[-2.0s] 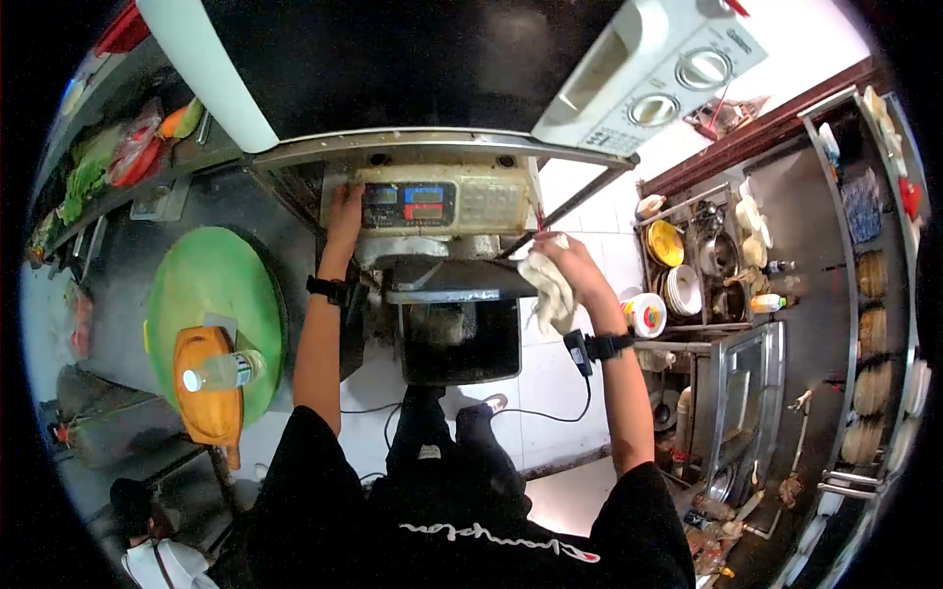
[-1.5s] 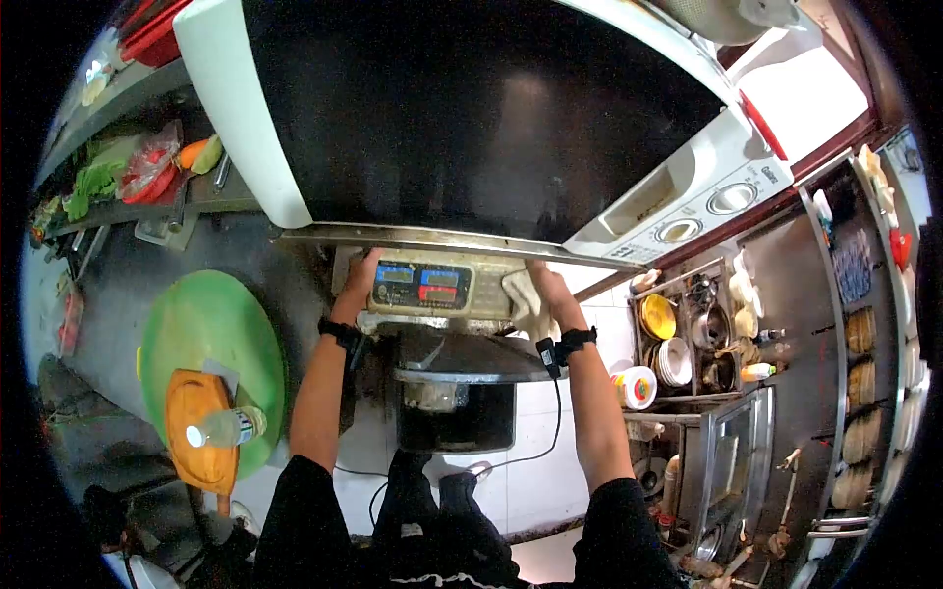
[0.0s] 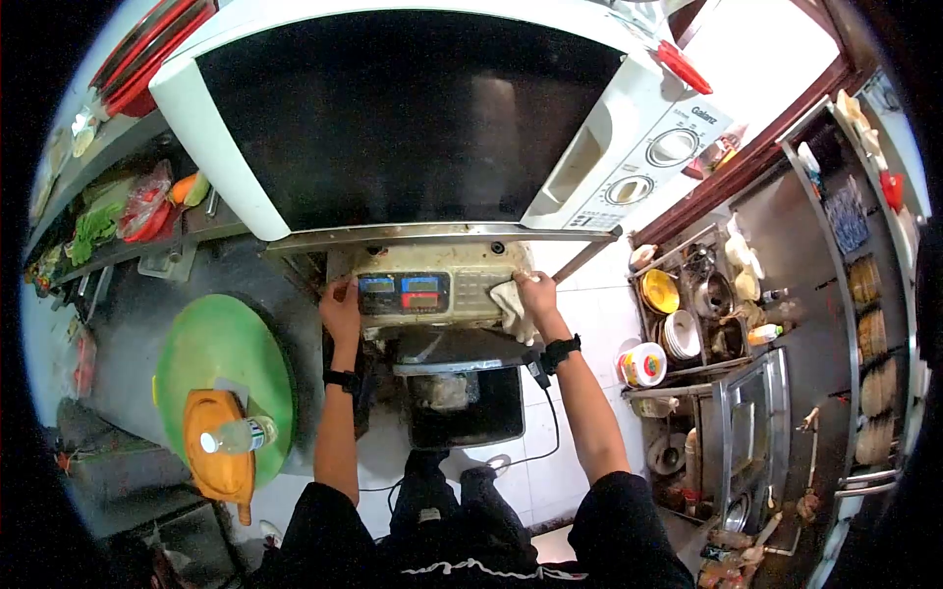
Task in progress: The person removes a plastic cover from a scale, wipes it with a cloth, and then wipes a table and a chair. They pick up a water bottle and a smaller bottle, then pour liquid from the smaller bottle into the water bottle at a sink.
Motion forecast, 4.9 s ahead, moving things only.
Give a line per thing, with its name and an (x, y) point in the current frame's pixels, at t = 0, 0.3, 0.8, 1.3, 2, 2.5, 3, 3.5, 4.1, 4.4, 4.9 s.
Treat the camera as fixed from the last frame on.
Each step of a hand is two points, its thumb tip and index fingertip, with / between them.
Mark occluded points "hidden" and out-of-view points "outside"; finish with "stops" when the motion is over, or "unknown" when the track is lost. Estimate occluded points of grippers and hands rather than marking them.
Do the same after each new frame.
translucent plastic scale cover: (439, 277) (439, 280) (444, 257) (435, 310) (518, 400) (572, 426) (621, 428) (647, 448) (659, 443) (658, 443) (635, 442)
off-white wiping cloth: (510, 306) (518, 297) (531, 263) (547, 365) (604, 468) (625, 498) (631, 523) (657, 526) (630, 495) (627, 493) (618, 480)
left hand: (355, 282)/(347, 281) (344, 271)/(346, 287) (328, 231)/(344, 223) (331, 320)/(343, 312) (408, 401)/(419, 392) (481, 410)/(483, 407) (541, 424)/(546, 413) (604, 460)/(609, 439) (610, 477)/(622, 458) (622, 483)/(626, 466) (627, 477)/(630, 461)
right hand: (515, 272)/(523, 276) (525, 260)/(528, 263) (552, 217)/(539, 214) (552, 314)/(541, 319) (616, 433)/(614, 421) (644, 472)/(649, 456) (655, 505)/(664, 492) (686, 510)/(689, 506) (652, 477)/(651, 478) (649, 475)/(649, 476) (638, 469)/(633, 470)

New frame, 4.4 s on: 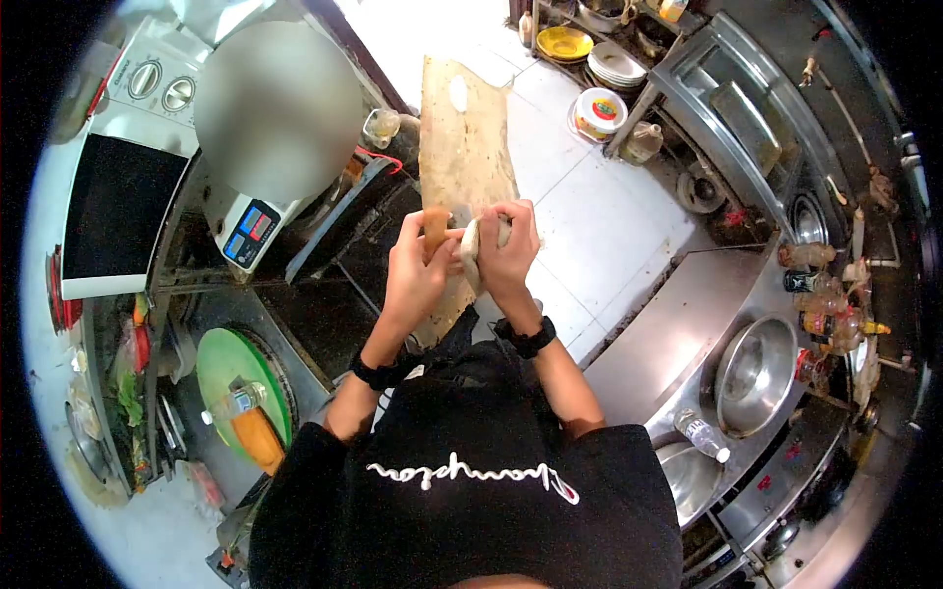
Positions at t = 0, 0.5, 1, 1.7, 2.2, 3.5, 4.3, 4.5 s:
translucent plastic scale cover: (463, 165) (459, 183) (453, 228) (576, 268) (581, 333) (542, 320) (430, 280) (406, 274)
off-white wiping cloth: (474, 247) (524, 237) (517, 322) (573, 314) (572, 383) (547, 366) (454, 340) (446, 365)
left hand: (453, 238)/(444, 217) (439, 229)/(431, 209) (431, 241)/(418, 231) (322, 259)/(326, 256) (262, 159)/(252, 157) (297, 197)/(299, 176) (358, 257)/(405, 287) (323, 250)/(360, 235)
right hand: (489, 208)/(495, 209) (537, 210)/(541, 215) (526, 262)/(504, 269) (600, 273)/(589, 263) (608, 350)/(600, 339) (569, 330)/(567, 323) (463, 295)/(472, 276) (457, 323)/(462, 312)

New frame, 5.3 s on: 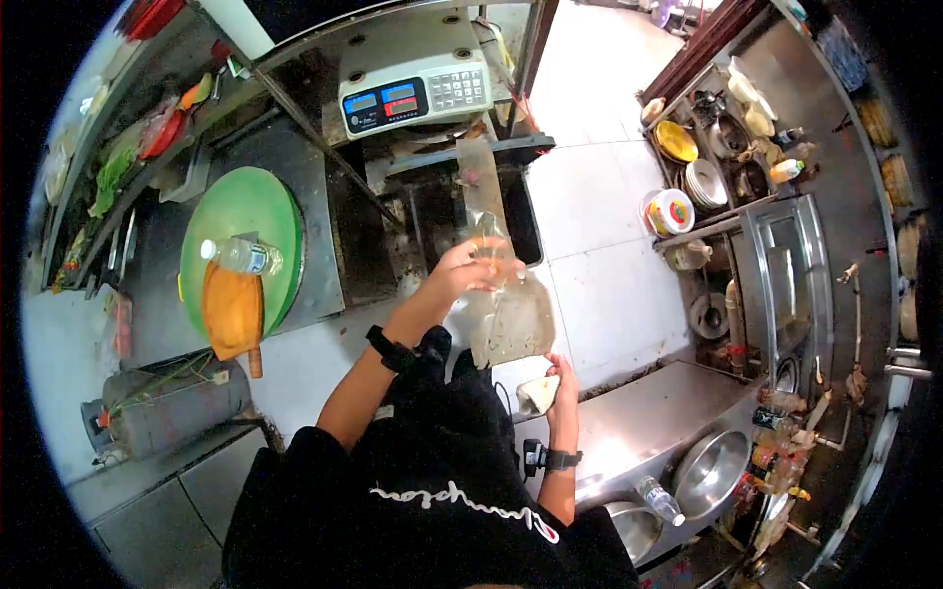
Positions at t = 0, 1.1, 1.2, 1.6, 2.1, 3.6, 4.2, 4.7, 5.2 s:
translucent plastic scale cover: (498, 280) (304, 318) (301, 335) (292, 337) (187, 330) (138, 330) (161, 312) stops
off-white wiping cloth: (538, 393) (406, 423) (401, 429) (399, 441) (323, 431) (165, 355) (179, 326) (183, 318) (164, 273)
left hand: (496, 263)/(505, 243) (254, 322)/(259, 305) (254, 324)/(260, 306) (240, 349)/(243, 328) (160, 366)/(158, 349) (171, 360)/(177, 356) (194, 347)/(192, 337) (196, 346)/(190, 330) (192, 345)/(187, 328)
right hand: (563, 356)/(547, 358) (428, 395)/(425, 396) (422, 401)/(420, 401) (418, 412)/(414, 416) (331, 404)/(333, 412) (169, 373)/(153, 344) (186, 335)/(180, 328) (186, 317)/(183, 315) (168, 273)/(165, 268)

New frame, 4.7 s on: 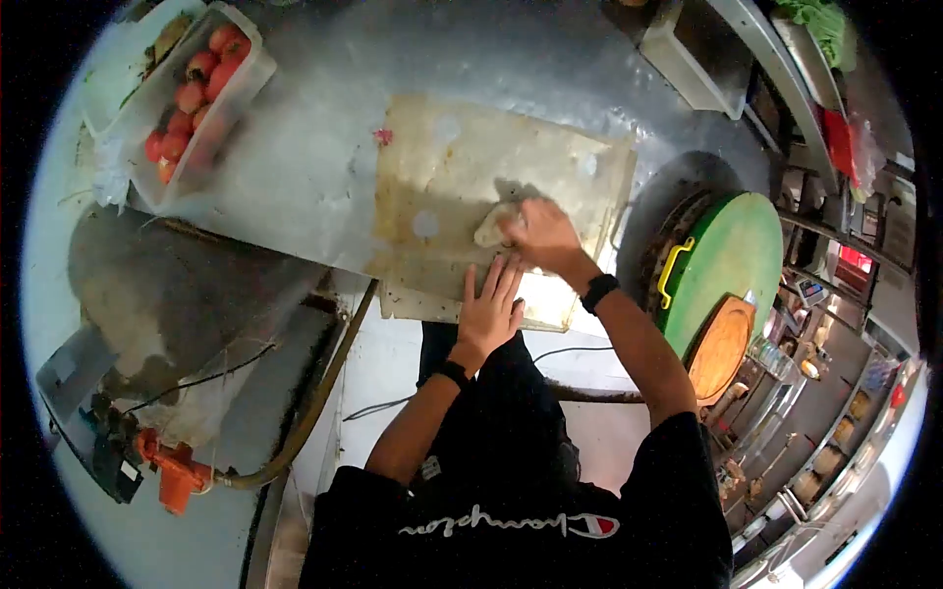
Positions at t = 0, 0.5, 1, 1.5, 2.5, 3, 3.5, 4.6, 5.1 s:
translucent plastic scale cover: (498, 199) (494, 214) (492, 187) (481, 208) (481, 198) (492, 198) (482, 210) (505, 210) (505, 210)
off-white wiping cloth: (497, 225) (519, 110) (451, 225) (464, 109) (438, 88) (385, 215) (372, 132) (604, 341) (618, 438)
left hand: (521, 302)/(518, 266) (524, 303)/(521, 264) (523, 303)/(517, 270) (523, 300)/(520, 259) (523, 298)/(521, 258) (525, 299)/(510, 278) (522, 299)/(520, 261) (496, 277)/(494, 240) (596, 485)/(605, 438)
right hand: (517, 234)/(507, 223) (540, 128)/(541, 111) (469, 234)/(458, 223) (478, 122)/(472, 100) (444, 94)/(443, 74) (407, 222)/(392, 211) (387, 138)/(373, 120) (677, 342)/(660, 301) (623, 444)/(617, 423)

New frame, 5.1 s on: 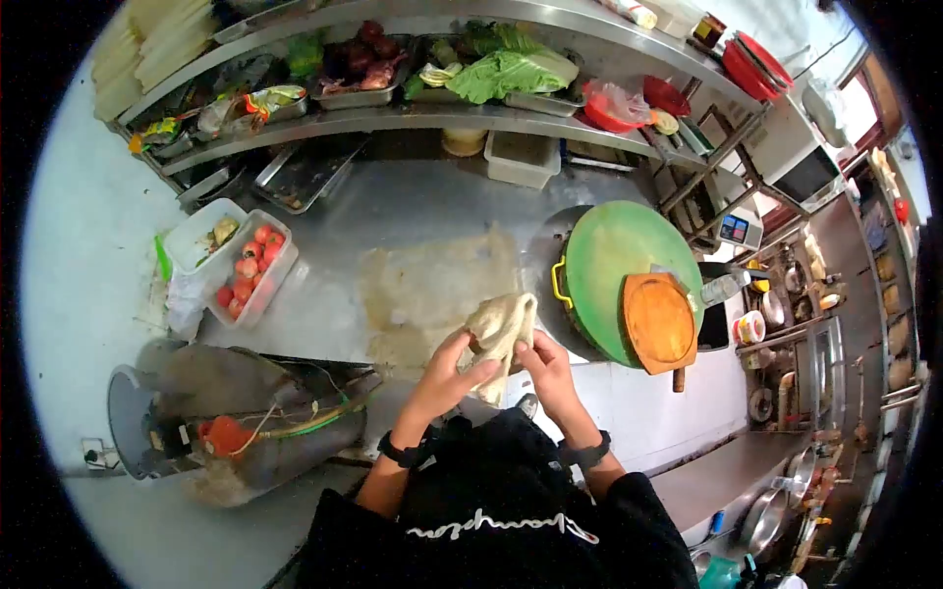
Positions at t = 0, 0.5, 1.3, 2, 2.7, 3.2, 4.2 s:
off-white wiping cloth: (500, 336) (434, 376) (494, 378) (584, 393) (750, 396) (779, 361) (748, 211)
left hand: (494, 363)/(491, 339) (394, 385)/(389, 364) (494, 398)/(496, 375) (568, 413)/(570, 390) (742, 410)/(741, 393) (776, 365)/(773, 358) (734, 234)/(738, 217)
right hand: (517, 348)/(506, 338) (505, 383)/(491, 369) (515, 374)/(507, 367) (601, 408)/(598, 386) (744, 415)/(760, 389) (776, 370)/(784, 353) (750, 212)/(749, 211)

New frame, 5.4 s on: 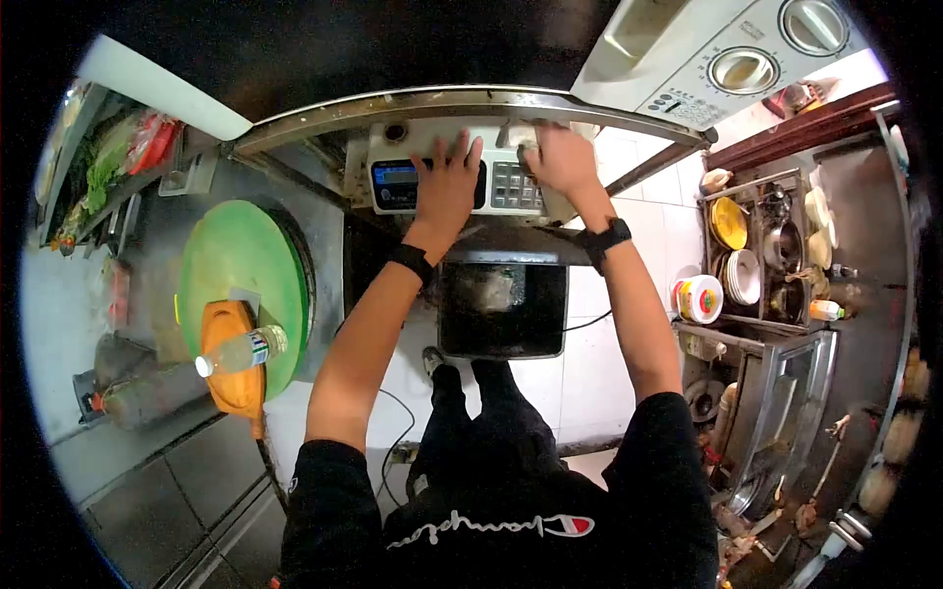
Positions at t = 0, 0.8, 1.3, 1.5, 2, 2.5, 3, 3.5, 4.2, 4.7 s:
off-white wiping cloth: (520, 138) (537, 133) (569, 272) (574, 333) (595, 366) (663, 438) (718, 428) (776, 362) (808, 240) (828, 309)
left hand: (466, 174)/(478, 139) (477, 173)/(473, 139) (534, 166)/(536, 118) (533, 165)/(539, 117) (527, 164)/(528, 127) (590, 267)/(592, 269) (759, 364)/(758, 367) (799, 333)/(795, 336) (803, 241)/(799, 231) (829, 304)/(826, 298)
right hand: (529, 150)/(539, 135) (534, 134)/(547, 127) (572, 299)/(582, 268) (569, 339)/(585, 316) (592, 375)/(608, 357) (664, 439)/(680, 433) (717, 431)/(729, 427) (773, 364)/(780, 356) (810, 264)/(818, 253) (829, 320)/(829, 318)

